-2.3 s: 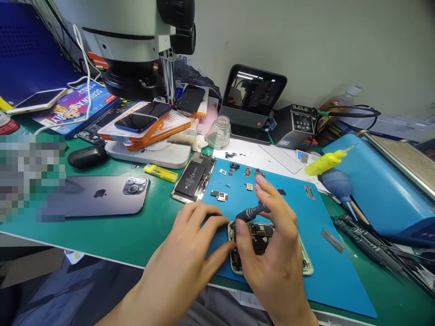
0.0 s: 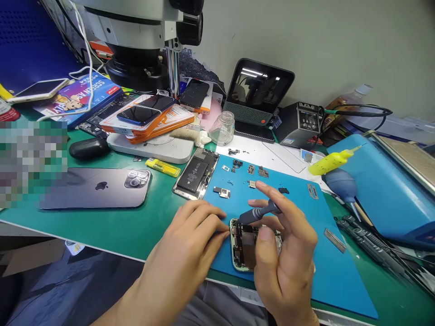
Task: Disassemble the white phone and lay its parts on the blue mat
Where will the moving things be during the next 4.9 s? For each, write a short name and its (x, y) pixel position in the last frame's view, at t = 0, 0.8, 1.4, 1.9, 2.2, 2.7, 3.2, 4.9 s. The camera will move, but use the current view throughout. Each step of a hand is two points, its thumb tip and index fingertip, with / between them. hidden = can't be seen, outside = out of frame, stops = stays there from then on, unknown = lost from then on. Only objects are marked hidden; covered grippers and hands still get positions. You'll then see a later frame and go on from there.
blue-gray precision screwdriver: (256, 215) (274, 225) (257, 223) (257, 228) (263, 223) (257, 236) (262, 241) (277, 259)
left hand: (224, 227)/(229, 235) (225, 231)/(229, 236) (221, 227)/(227, 234) (224, 229)/(227, 234) (226, 231)/(229, 234) (221, 194)/(216, 198) (228, 194)/(225, 196) (228, 235)/(237, 244)
right hand: (254, 225)/(272, 191) (261, 227)/(296, 199) (244, 229)/(270, 202) (244, 226)/(272, 207) (245, 223)/(281, 200) (244, 224)/(257, 218) (252, 237)/(255, 222) (268, 261)/(302, 239)

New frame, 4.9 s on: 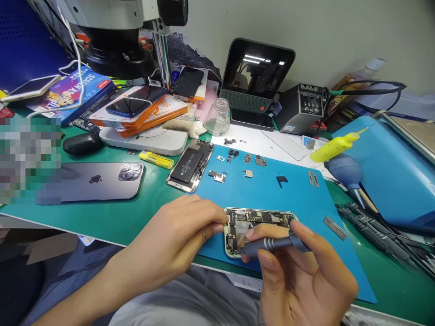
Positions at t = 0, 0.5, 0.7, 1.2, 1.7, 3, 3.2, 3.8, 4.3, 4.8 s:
opened white phone chassis: (263, 234) (265, 233) (265, 233) (265, 235) (266, 237) (280, 243) (280, 243) (280, 243) (270, 240) (271, 240)
blue-gray precision screwdriver: (266, 245) (247, 262) (249, 260) (266, 243) (271, 240) (319, 248) (318, 248) (319, 247) (288, 240) (270, 238)
left hand: (219, 223)/(229, 232) (219, 220)/(224, 231) (218, 215)/(224, 227) (226, 244)/(222, 245) (226, 244)/(224, 246) (238, 180)/(241, 188) (236, 174)/(239, 180) (235, 177)/(237, 183) (232, 261)/(235, 211) (234, 266)/(240, 215)
right hand: (259, 248)/(291, 224) (238, 264)/(238, 264) (259, 268)/(261, 252) (258, 245)/(290, 220) (268, 242)/(313, 222) (323, 248)/(368, 225) (323, 248)/(369, 225) (318, 246)/(369, 224) (283, 238)/(313, 210) (259, 240)/(287, 211)

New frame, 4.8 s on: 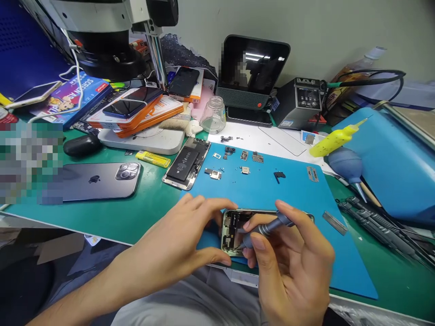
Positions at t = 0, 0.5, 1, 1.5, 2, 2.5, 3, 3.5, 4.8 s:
opened white phone chassis: (265, 234) (265, 233) (267, 235) (264, 232) (258, 231) stops
blue-gray precision screwdriver: (262, 232) (253, 227) (238, 225) (249, 226) (260, 224) (290, 225) (316, 235) (319, 236) (374, 267)
left hand: (230, 261)/(234, 210) (228, 256)/(237, 211) (223, 250)/(237, 212) (226, 256)/(235, 208) (227, 251)/(229, 202) (233, 224)/(231, 229) (234, 177)/(231, 181) (231, 180)/(232, 183) (224, 244)/(221, 203)
right hand: (253, 234)/(278, 204) (251, 233)/(267, 198) (246, 232)/(242, 193) (259, 229)/(264, 194) (259, 223)/(276, 192) (290, 223)/(315, 199) (312, 228)/(338, 206) (323, 231)/(346, 207) (355, 263)/(343, 240)

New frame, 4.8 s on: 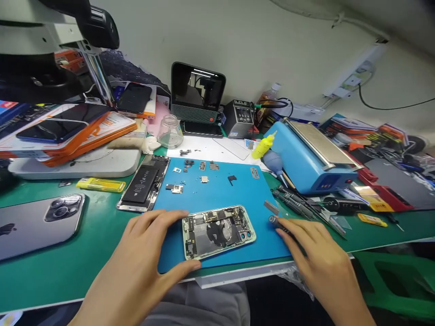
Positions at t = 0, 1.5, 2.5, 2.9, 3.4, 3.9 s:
blue-gray precision screwdriver: (289, 230) (283, 222) stops
dark gray precision screwdriver: hidden (290, 195) (223, 213) (209, 218) (207, 218) (202, 217)
left hand: (190, 252)/(184, 213) (188, 254)/(185, 215) (192, 257)/(187, 215) (191, 256)/(186, 212) (197, 258)/(187, 215) (193, 243)/(186, 214)
right hand: (282, 231)/(274, 217) (285, 197)/(281, 199) (213, 216)/(228, 193) (202, 222)/(204, 197) (202, 228)/(199, 201) (201, 225)/(192, 200)

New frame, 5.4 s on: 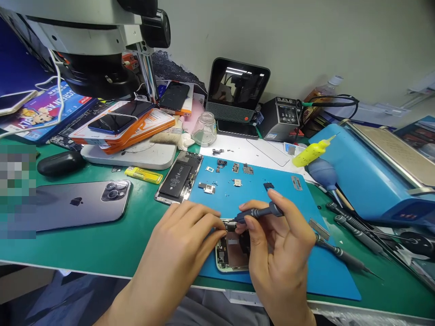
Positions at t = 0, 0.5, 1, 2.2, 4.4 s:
dark gray precision screwdriver: (256, 213) (251, 213) (241, 215) (254, 212) (268, 279)
right hand: (248, 221)/(270, 192) (242, 222)/(262, 194) (235, 220)/(245, 193) (248, 222)/(270, 189) (254, 246)/(229, 229)

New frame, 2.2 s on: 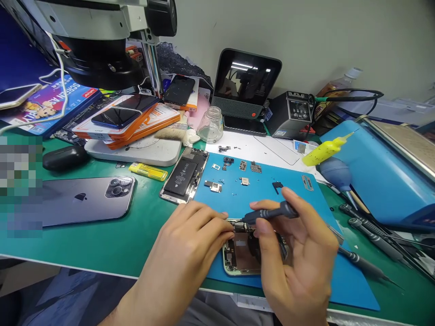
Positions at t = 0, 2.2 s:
dark gray precision screwdriver: (266, 215) (281, 287)
right hand: (258, 224)/(286, 190) (266, 250)/(237, 230)

